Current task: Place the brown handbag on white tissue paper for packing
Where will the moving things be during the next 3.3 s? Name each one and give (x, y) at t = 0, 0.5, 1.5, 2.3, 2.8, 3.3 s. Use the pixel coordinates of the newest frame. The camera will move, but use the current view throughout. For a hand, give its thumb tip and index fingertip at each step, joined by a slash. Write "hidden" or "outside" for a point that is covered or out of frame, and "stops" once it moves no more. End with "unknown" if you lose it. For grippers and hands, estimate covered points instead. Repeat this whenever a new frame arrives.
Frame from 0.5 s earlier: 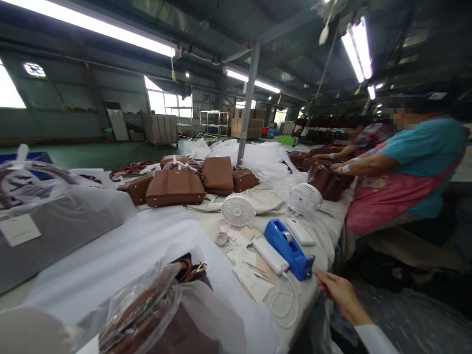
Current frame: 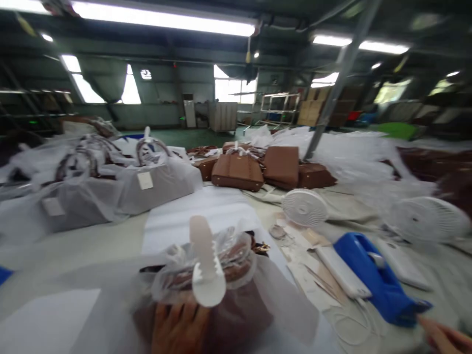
brown handbag wrapped in white tissue: (210, 310) (203, 314) (203, 303) (211, 307) (203, 292) (215, 271)
strip of clear tape: (340, 321) (205, 314) (215, 281) hidden hidden hidden
left hand: (204, 306)/(209, 288) (206, 302)/(210, 281) (211, 281)/(215, 267) (202, 280)/(212, 270) (180, 298)/(177, 276) (170, 314)/(134, 284)

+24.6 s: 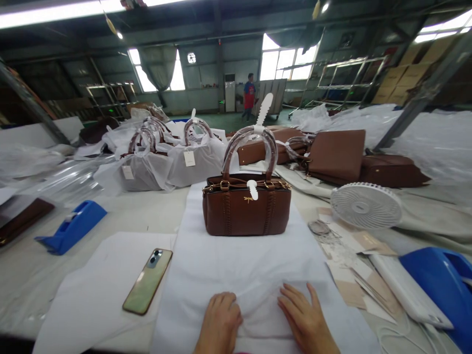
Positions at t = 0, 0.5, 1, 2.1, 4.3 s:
brown leather handbag with gold bow: (247, 206) (247, 206) (247, 206) (247, 206) (258, 216)
white tissue wrapping sheet: (257, 290) (255, 279) (251, 276) (249, 290) hidden
left hand: (235, 316)/(240, 314) (238, 270)/(232, 286) (236, 259)/(230, 272) (266, 321)/(265, 301) (256, 213)/(246, 208)
right hand: (285, 304)/(276, 299) (284, 297)/(273, 287) (273, 278)/(265, 280) (271, 284)/(267, 283) unknown

